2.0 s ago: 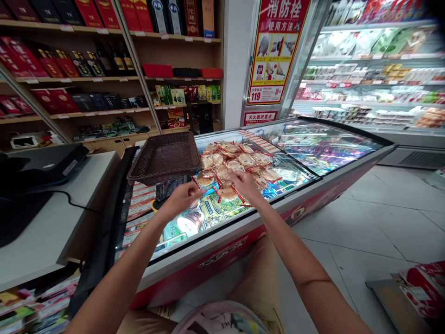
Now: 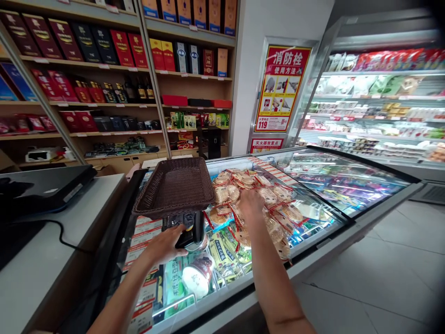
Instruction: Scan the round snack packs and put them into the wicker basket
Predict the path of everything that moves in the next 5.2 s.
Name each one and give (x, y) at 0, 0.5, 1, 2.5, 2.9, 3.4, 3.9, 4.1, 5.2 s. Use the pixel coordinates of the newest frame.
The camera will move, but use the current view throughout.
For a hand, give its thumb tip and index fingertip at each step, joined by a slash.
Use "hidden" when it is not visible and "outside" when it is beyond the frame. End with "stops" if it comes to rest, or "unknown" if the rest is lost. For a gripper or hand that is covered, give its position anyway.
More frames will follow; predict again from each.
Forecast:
black handheld barcode scanner: (191, 232) (161, 204) (162, 208) (151, 202) (160, 204) (174, 210) (163, 204) (164, 204) (173, 207)
round snack pack with red edges: (227, 194) (215, 190) (205, 193) (183, 193) (183, 193) (183, 193) hidden hidden hidden
round snack pack with red edges: hidden hidden hidden (221, 194) (220, 185) (206, 195) (190, 187) (187, 190) (187, 190)
left hand: (184, 253)/(187, 234) (156, 218)/(163, 214) (171, 224)/(165, 219) (162, 212)/(158, 220) (168, 214)/(163, 221) (179, 223)/(173, 229) (171, 217)/(165, 223) (171, 216)/(165, 224) (178, 221)/(170, 225)
right hand: (247, 197)/(242, 199) (221, 183)/(213, 179) (215, 189)/(216, 188) (224, 192)/(231, 189) (225, 189)/(228, 188) (216, 183)/(221, 180) (206, 189)/(207, 185) (218, 188)/(221, 185) (230, 182)/(234, 177)

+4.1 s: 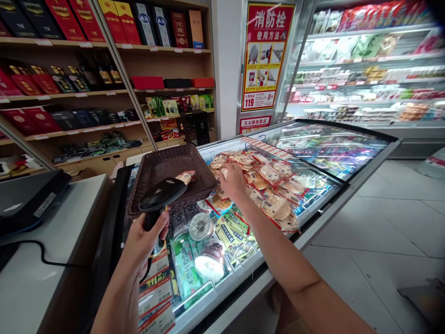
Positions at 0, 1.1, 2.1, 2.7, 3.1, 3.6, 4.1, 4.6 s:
black handheld barcode scanner: (160, 199) (171, 201) (169, 200) (179, 203) (187, 184) (154, 161) (163, 165) (160, 163)
round snack pack with red edges: (224, 173) (221, 165) (184, 182) stops
round snack pack with red edges: hidden hidden hidden (243, 189) (222, 164) (197, 149) (192, 155) (185, 156)
left hand: (171, 211)/(165, 221) (180, 215)/(171, 221) (181, 212)/(173, 219) (186, 217)/(180, 220) (191, 202)/(191, 195) (157, 175)/(151, 183) (166, 173)/(162, 185) (164, 173)/(159, 186)
right hand: (216, 173)/(219, 169) (229, 164)/(232, 159) (210, 178)/(212, 165) (236, 186)/(243, 180) (218, 165)/(223, 159) (201, 139)/(206, 142) (199, 146)/(197, 152) (193, 150)/(190, 153)

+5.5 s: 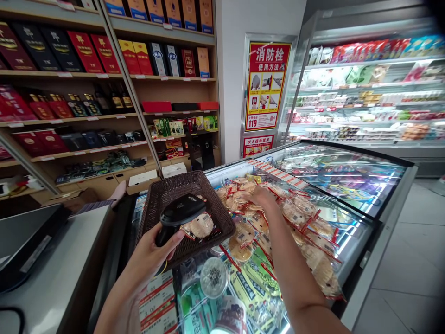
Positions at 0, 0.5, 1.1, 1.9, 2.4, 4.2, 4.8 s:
black handheld barcode scanner: (180, 214) (180, 215) (184, 214) (183, 213) (190, 217) stops
round snack pack with red edges: (250, 192) (236, 191) (219, 190) (207, 226) (207, 226) (207, 226) hidden
round snack pack with red edges: hidden hidden hidden (247, 199) (227, 197) (207, 199) (208, 221)
left hand: (189, 231)/(178, 239) (188, 227)/(182, 235) (194, 234)/(184, 233) (191, 229)/(183, 234) (196, 233)/(189, 239) stops
right hand: (244, 198)/(254, 193) (239, 191)/(243, 193) (220, 193)/(226, 185) (246, 201)/(251, 186) (229, 189)/(231, 181) (214, 194)/(217, 197) (265, 196)/(264, 194)

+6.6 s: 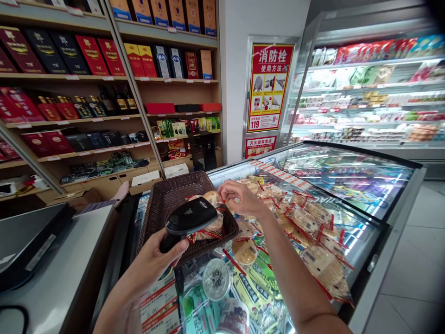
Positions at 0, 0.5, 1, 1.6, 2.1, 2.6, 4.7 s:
black handheld barcode scanner: (188, 220) (190, 218) (185, 215) (178, 210) (177, 208) (181, 212) (183, 212)
round snack pack with red edges: hidden (260, 194) (245, 181) (219, 192) (211, 220) (211, 220) hidden
round snack pack with red edges: hidden hidden hidden hidden hidden (267, 194) (212, 222)
left hand: (192, 236)/(181, 250) (191, 235)/(181, 248) (189, 230)/(178, 244) (185, 225)/(177, 239) (184, 225)/(174, 240) (187, 226)/(179, 239) (192, 229)/(182, 237)
right hand: (232, 202)/(227, 203) (258, 189)/(258, 190) (254, 178)/(255, 178) (229, 187)/(235, 185) (267, 186)/(276, 181) (263, 194)/(266, 189) (249, 204)/(247, 192)

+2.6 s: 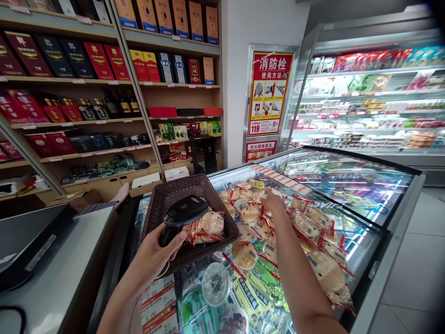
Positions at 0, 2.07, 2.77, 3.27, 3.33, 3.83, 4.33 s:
black handheld barcode scanner: (183, 214) (185, 214) (192, 219) (184, 215) stops
round snack pack with red edges: (268, 198) (213, 224) (213, 224) hidden hidden hidden hidden
round snack pack with red edges: hidden (245, 208) (232, 205) (214, 225) stops
left hand: (189, 228)/(180, 241) (194, 231)/(183, 239) (198, 236)/(190, 241) (193, 233)/(182, 238) stops
right hand: (263, 198)/(266, 193) (249, 208)/(248, 195) (230, 193)/(235, 187) (239, 202)/(240, 204) (240, 208)/(242, 209) (245, 198)/(244, 200) unknown

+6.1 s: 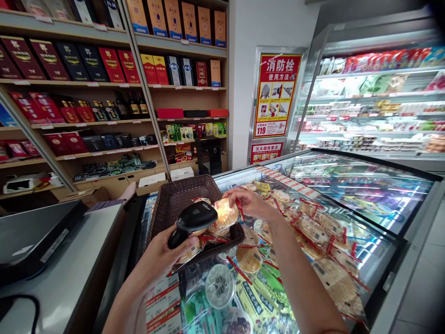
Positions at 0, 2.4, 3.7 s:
black handheld barcode scanner: (194, 220) (196, 214) (182, 208)
round snack pack with red edges: (224, 214) (219, 227) (219, 227)
round snack pack with red edges: hidden (235, 188) (195, 226)
left hand: (201, 245)/(190, 246) (203, 237)/(196, 233) (193, 229)/(183, 233)
right hand: (236, 210)/(232, 210) (245, 184)/(248, 186) unknown

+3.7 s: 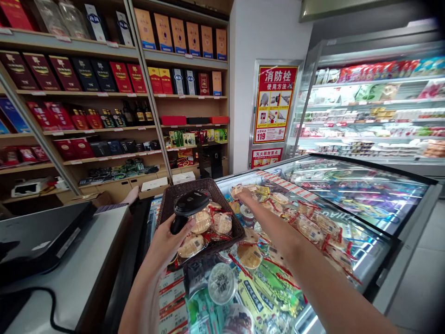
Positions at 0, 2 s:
black handheld barcode scanner: (189, 205) (200, 209)
left hand: (199, 223)/(189, 228) (208, 227)/(201, 226)

